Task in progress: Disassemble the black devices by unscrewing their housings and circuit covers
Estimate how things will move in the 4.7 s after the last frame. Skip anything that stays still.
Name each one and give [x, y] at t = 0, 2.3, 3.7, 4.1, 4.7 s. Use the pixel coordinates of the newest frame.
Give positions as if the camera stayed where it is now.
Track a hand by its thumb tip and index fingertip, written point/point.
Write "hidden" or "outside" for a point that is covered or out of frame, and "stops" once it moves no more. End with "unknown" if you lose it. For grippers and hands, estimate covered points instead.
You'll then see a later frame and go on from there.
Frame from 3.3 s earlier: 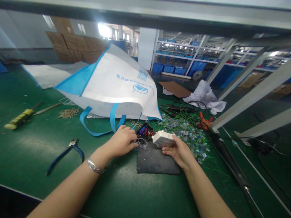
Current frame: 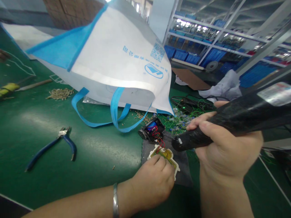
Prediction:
white housing with circuit board: [165, 159] [209, 169] [175, 167] [183, 146] [197, 146]
black housing with blue battery: [153, 130] [153, 130] [179, 151] [179, 156] [166, 151]
black electric screwdriver: [236, 118] hidden hidden hidden [262, 154]
left hand: [171, 180]/[174, 170] [223, 215]/[206, 196] [165, 165]/[171, 163] [192, 153]/[184, 133] [218, 144]/[190, 124]

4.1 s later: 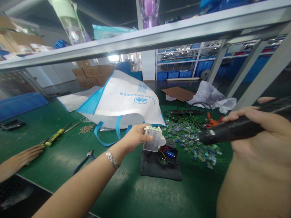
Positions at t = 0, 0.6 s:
white housing with circuit board: [153, 139] [148, 132]
black housing with blue battery: [168, 154] [152, 150]
black electric screwdriver: [248, 125] [173, 129]
left hand: [155, 140]/[155, 132] [150, 128]/[147, 124]
right hand: [243, 108]/[261, 105] [162, 137]/[165, 127]

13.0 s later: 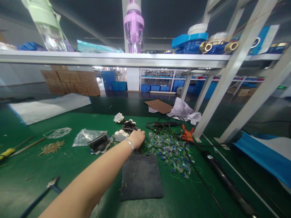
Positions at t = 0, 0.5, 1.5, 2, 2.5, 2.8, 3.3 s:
black device with white base: [130, 127] [129, 134] [131, 150] [129, 149] [128, 151] [126, 155] [135, 155]
left hand: [147, 141]/[146, 137] [135, 141]/[126, 129] unknown

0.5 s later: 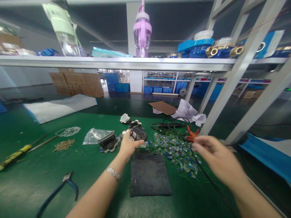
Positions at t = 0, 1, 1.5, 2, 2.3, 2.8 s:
black device with white base: [137, 133] [140, 148] [137, 148] [138, 149] [136, 153] [144, 153]

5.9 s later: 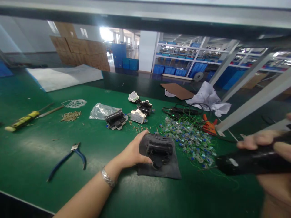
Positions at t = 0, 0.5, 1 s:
left hand: [151, 162]/[147, 131] [136, 143]/[140, 128] [159, 166]/[158, 145]

